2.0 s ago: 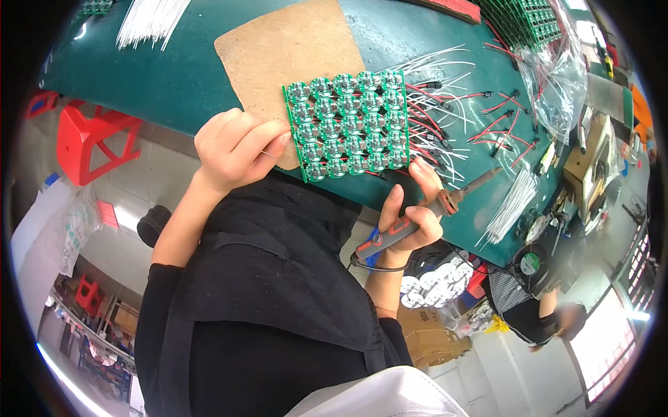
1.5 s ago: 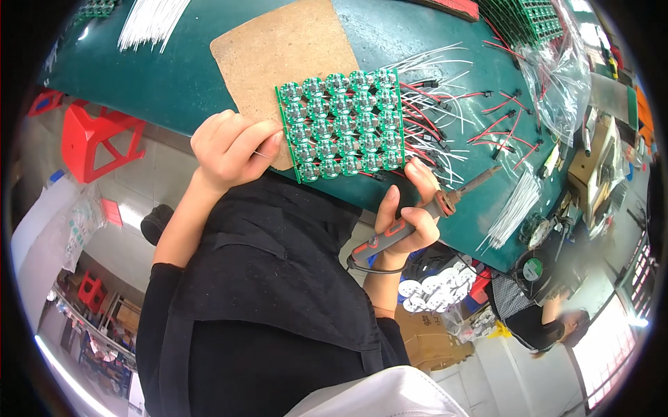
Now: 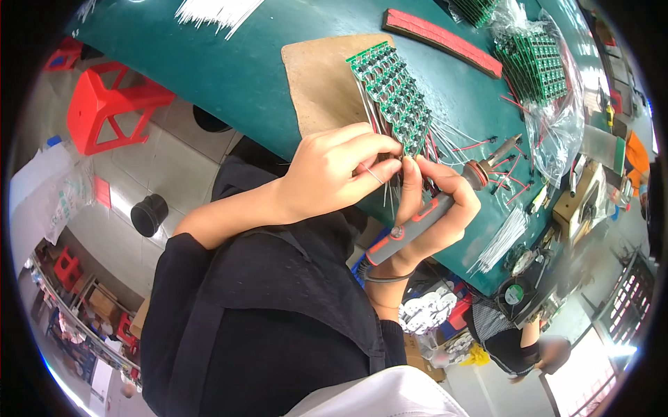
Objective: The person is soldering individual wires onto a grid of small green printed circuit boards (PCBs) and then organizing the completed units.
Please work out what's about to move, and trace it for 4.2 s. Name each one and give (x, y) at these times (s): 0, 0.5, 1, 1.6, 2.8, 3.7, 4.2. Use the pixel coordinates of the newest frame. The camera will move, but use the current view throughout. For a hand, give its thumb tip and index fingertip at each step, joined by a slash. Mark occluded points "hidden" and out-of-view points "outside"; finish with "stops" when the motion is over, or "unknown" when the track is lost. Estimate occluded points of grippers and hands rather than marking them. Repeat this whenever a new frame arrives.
green PCB panel with attached wires: (391, 96) (380, 101) (383, 91) (395, 94) (383, 92) (386, 95) (382, 116)
gray and red soldering iron: (441, 205) (412, 201) (406, 185) (408, 178) (404, 230) (406, 184) (417, 203)
thin solder wire: (373, 174) (360, 167) hidden hidden (350, 123) (310, 147) hidden
left hand: (390, 158)/(394, 146) (370, 164)/(367, 155) (372, 151)/(368, 140) (374, 142)/(365, 136) (349, 143)/(353, 134) (326, 138)/(337, 132) (322, 111)/(326, 98)
right hand: (406, 159)/(440, 175) (379, 168)/(400, 177) (379, 168)/(391, 165) (387, 155)/(400, 161) (397, 209)/(406, 193) (371, 159)/(395, 164) (383, 175)/(408, 186)

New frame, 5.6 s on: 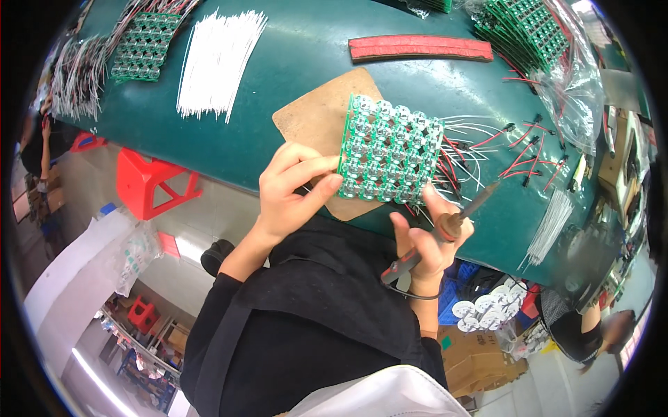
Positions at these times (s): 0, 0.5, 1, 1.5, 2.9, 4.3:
green PCB panel with attached wires: (389, 152) (459, 181) (477, 184) (473, 184) (372, 151) (370, 150)
gray and red soldering iron: (436, 238) (465, 254) (477, 255) (470, 255) (451, 217) (485, 194)
left hand: (341, 181)/(338, 162) (420, 201)/(431, 190) (438, 203)/(449, 193) (436, 207)/(440, 198) (351, 170)/(345, 155) (351, 167)/(344, 152)
right hand: (391, 214)/(408, 228) (424, 226)/(447, 242) (453, 231)/(482, 245) (444, 225)/(472, 245) (422, 262)/(436, 193) (477, 204)/(463, 162)

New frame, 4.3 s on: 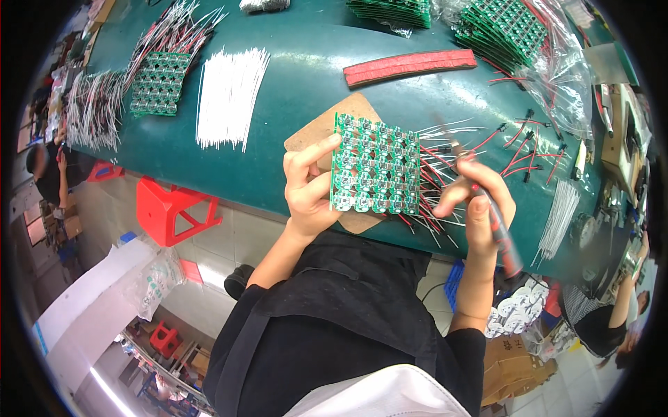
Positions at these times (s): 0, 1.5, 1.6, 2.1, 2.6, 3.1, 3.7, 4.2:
green PCB panel with attached wires: (376, 167) (365, 166) (355, 169) (365, 167) (368, 168) stops
gray and red soldering iron: (480, 194) (408, 214) (401, 210) (425, 217) (427, 219) (427, 222) stops
left hand: (360, 184)/(352, 171) (305, 171)/(305, 161) (298, 174)/(297, 164) (321, 178)/(320, 165) (323, 179)/(321, 168) (325, 181)/(322, 170) (326, 183)/(322, 169) (329, 186)/(326, 168)
right hand: (473, 204)/(458, 167) (387, 210)/(398, 208) (377, 211)/(394, 211) (390, 211)/(410, 216) (391, 213)/(410, 217) stops

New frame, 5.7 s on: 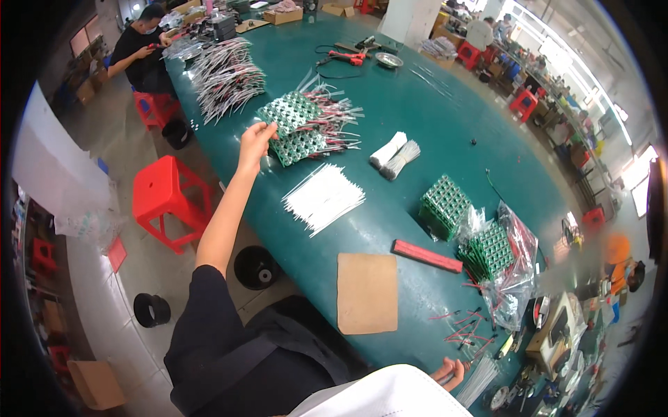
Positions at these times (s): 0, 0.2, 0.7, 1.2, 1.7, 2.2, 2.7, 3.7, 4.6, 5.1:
green PCB panel with attached wires: (289, 113) (295, 114) (274, 91) (299, 104) stops
gray and red soldering iron: hidden hidden (468, 412) (500, 412) hidden hidden hidden (500, 402) stops
thin solder wire: hidden hidden hidden hidden (248, 194) (244, 204) (233, 204) hidden hidden hidden
brown cardboard sheet: (367, 293) (367, 293) (367, 293) (367, 293) (367, 293) (367, 293) (367, 293) (367, 293) (371, 283) (396, 142)
left hand: (274, 123)/(272, 127) (273, 129)/(276, 137) (255, 103)/(262, 107) (230, 155)/(245, 159) (238, 195)/(243, 194) (235, 203)/(233, 207) (230, 205)/(226, 207) (312, 297)/(327, 285) (342, 298)/(355, 298) (376, 155)/(390, 154)

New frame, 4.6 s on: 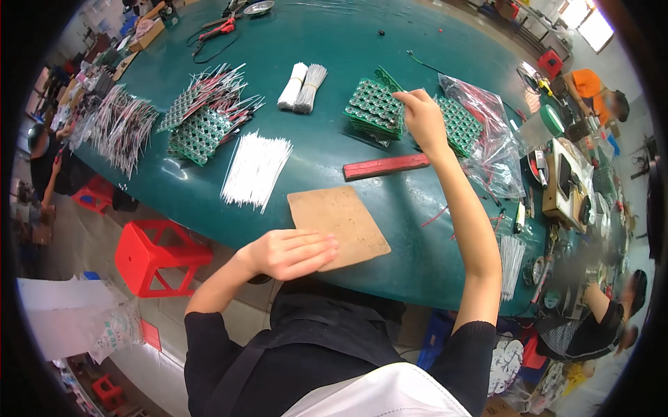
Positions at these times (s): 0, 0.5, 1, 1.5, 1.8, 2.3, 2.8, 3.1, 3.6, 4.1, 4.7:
brown cardboard sheet: (337, 226) (284, 79) (292, 100) stops
bare green PCB panel: (376, 97) (373, 98) (398, 66) (464, 148) (388, 219) (329, 227) (329, 216) stops
narrow green PCB strip: (389, 80) (383, 89) (410, 50) (488, 147) (403, 214) (409, 231) (377, 249) (384, 266) (382, 260) stops
red and black connector wire: (436, 216) (436, 216) (436, 216) (436, 216) (436, 216) (436, 216) (436, 216) (436, 216) (441, 212) (358, 243) (347, 245)
left hand: (318, 256)/(329, 250) (273, 103)/(283, 94) (359, 129)/(372, 103) (384, 119)/(387, 109) (375, 215)/(380, 200) (322, 217)/(331, 195) (328, 240)/(349, 221) (358, 265)/(376, 252) (368, 267)/(377, 254) (366, 268)/(368, 258) (356, 255)/(354, 251)
right hand: (401, 103)/(396, 93) (391, 112)/(392, 106) (420, 74)/(423, 75) (495, 164)/(485, 158) (415, 242)/(411, 234) (410, 256)/(415, 239) (367, 283)/(367, 260) (403, 283)/(396, 261) (429, 230)/(440, 235) (369, 276)/(378, 272) (457, 238)/(467, 239)

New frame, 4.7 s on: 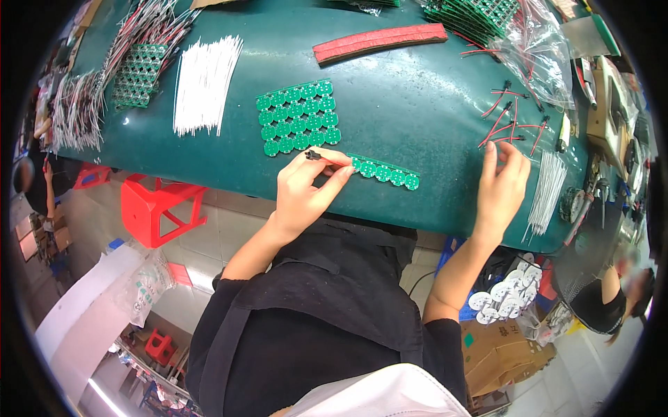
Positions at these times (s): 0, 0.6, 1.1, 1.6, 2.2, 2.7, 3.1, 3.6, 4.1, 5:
red and black connector wire: (327, 160) (330, 163) (330, 168) (332, 181) (342, 144) (354, 141) (364, 128) stops
red and black connector wire: (496, 124) (502, 125) (506, 145) (435, 143) (421, 134) (420, 134) (421, 135) (345, 171) (352, 164) (354, 158)
red and black connector wire: hidden hidden hidden (498, 134) (498, 134) (498, 134) (498, 134) (498, 134) (498, 134) (509, 155)
left hand: (347, 167)/(344, 162) (346, 170)/(345, 166) (347, 169)/(345, 168) (351, 174)/(350, 171) (350, 160)/(347, 146) (352, 164)/(355, 149) (354, 165)/(351, 144) (366, 189)/(367, 179) (362, 174)/(361, 169) (363, 173)/(362, 168)
right hand: (488, 145)/(500, 148) (494, 147)/(498, 153) (494, 178)/(490, 180) (421, 187)/(420, 185) (414, 177)/(413, 177) (414, 175)/(413, 177) (411, 179)/(411, 180) (403, 181)/(418, 175) (486, 156)/(494, 160) (492, 186)/(493, 185)

